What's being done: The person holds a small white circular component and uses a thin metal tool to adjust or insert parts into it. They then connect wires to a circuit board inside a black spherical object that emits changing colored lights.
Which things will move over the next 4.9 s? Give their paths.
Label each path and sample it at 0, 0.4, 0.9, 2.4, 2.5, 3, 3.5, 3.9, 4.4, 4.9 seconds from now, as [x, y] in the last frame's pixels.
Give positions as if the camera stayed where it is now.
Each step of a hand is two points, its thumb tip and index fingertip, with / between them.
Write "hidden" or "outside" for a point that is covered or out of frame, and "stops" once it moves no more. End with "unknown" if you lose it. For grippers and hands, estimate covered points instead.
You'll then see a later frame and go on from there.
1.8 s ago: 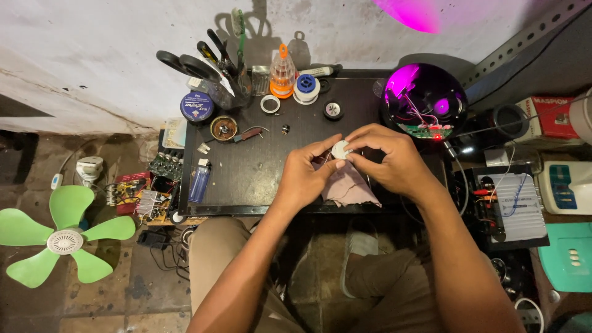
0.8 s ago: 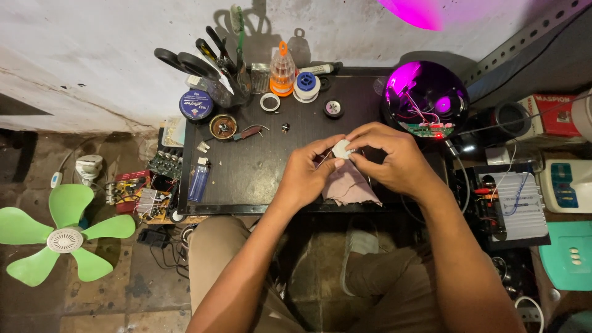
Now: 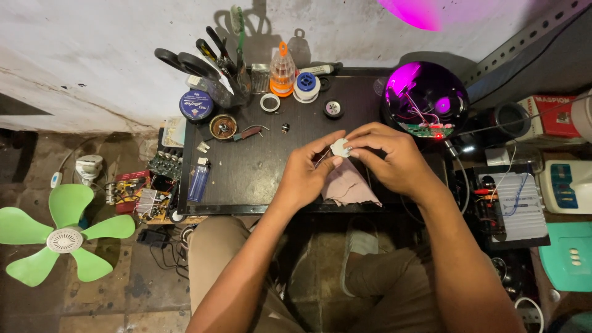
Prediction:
small white round component with wires: [340, 148] [340, 147] [344, 147] [334, 141] [333, 140] [325, 130] [412, 107] [429, 103] [424, 104] [423, 105]
left hand: [341, 158]/[344, 131] [342, 156]/[345, 132] [346, 156]/[347, 130] [335, 142]/[332, 128] [332, 141]/[331, 127] [326, 132]/[322, 117] [419, 107]/[407, 95] [443, 101]/[423, 90] [435, 102]/[414, 89] [434, 103]/[413, 91]
right hand: [351, 151]/[346, 148] [350, 150]/[347, 143] [354, 147]/[353, 136] [343, 186]/[341, 176] [332, 183]/[335, 173] [339, 169]/[338, 167] [438, 133]/[436, 125] [463, 123]/[467, 113] [461, 119]/[463, 108] [458, 124]/[456, 116]

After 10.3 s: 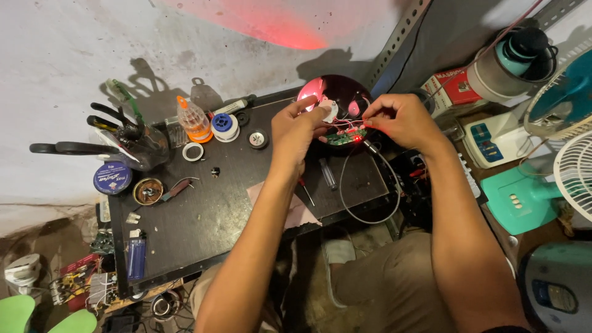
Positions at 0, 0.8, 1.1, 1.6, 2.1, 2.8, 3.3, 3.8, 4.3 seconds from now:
small white round component with wires: [328, 110] [320, 98] [315, 100] [323, 104] [334, 114] [333, 117] stops
left hand: [328, 109]/[314, 100] [319, 98]/[305, 83] [316, 98]/[303, 84] [324, 104]/[311, 90] [336, 115]/[319, 102] [334, 119]/[318, 107] stops
right hand: [366, 125]/[365, 117] [362, 138]/[359, 126] [363, 152]/[359, 140] [367, 149]/[365, 136] [370, 120]/[370, 106] [363, 124]/[361, 112] stops

